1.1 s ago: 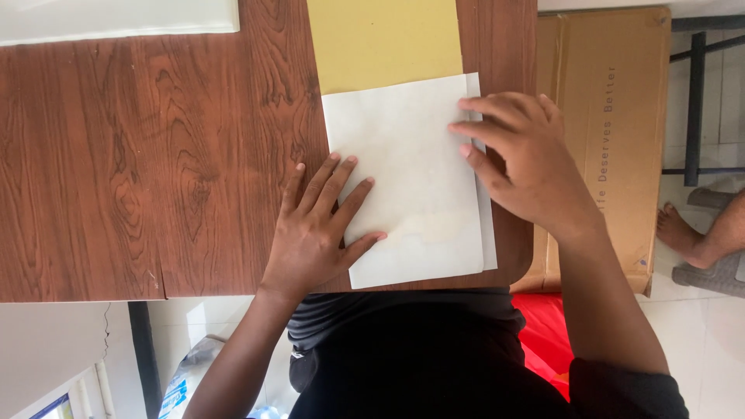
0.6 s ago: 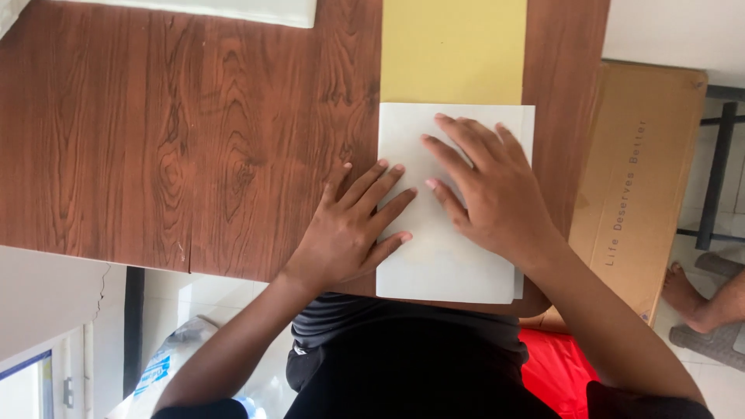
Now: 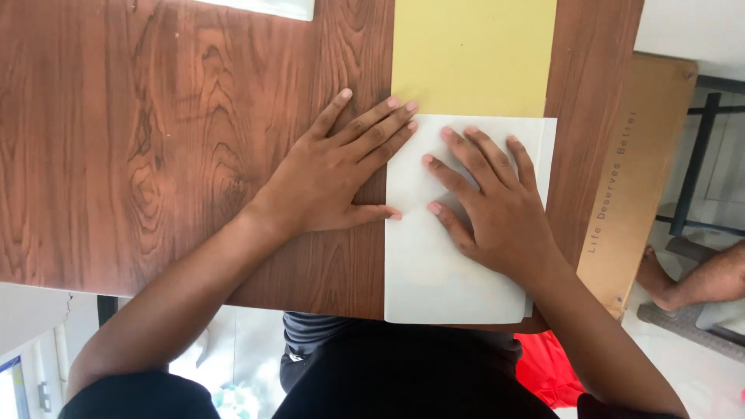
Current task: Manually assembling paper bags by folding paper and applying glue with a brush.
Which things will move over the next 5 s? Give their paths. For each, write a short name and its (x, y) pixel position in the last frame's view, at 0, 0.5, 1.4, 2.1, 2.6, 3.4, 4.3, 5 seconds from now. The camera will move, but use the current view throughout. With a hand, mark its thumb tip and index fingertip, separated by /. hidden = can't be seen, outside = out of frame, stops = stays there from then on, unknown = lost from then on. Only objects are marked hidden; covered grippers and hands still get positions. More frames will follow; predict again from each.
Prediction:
folded white paper sheet: (463, 219) (463, 217) (462, 220) (464, 217) (467, 221) (472, 214) (466, 226) (457, 250)
left hand: (405, 214)/(416, 123) (403, 217)/(413, 120) (400, 200)/(413, 126) (403, 210)/(413, 123) (402, 208)/(415, 124) (432, 306)/(445, 194) (437, 211)/(426, 146) (426, 243)/(408, 175)
right hand: (432, 203)/(428, 159) (474, 203)/(500, 125) (417, 316)/(375, 236) (430, 374)/(381, 305) (442, 252)/(439, 175) (486, 213)/(489, 158) (501, 159)/(497, 161) unknown

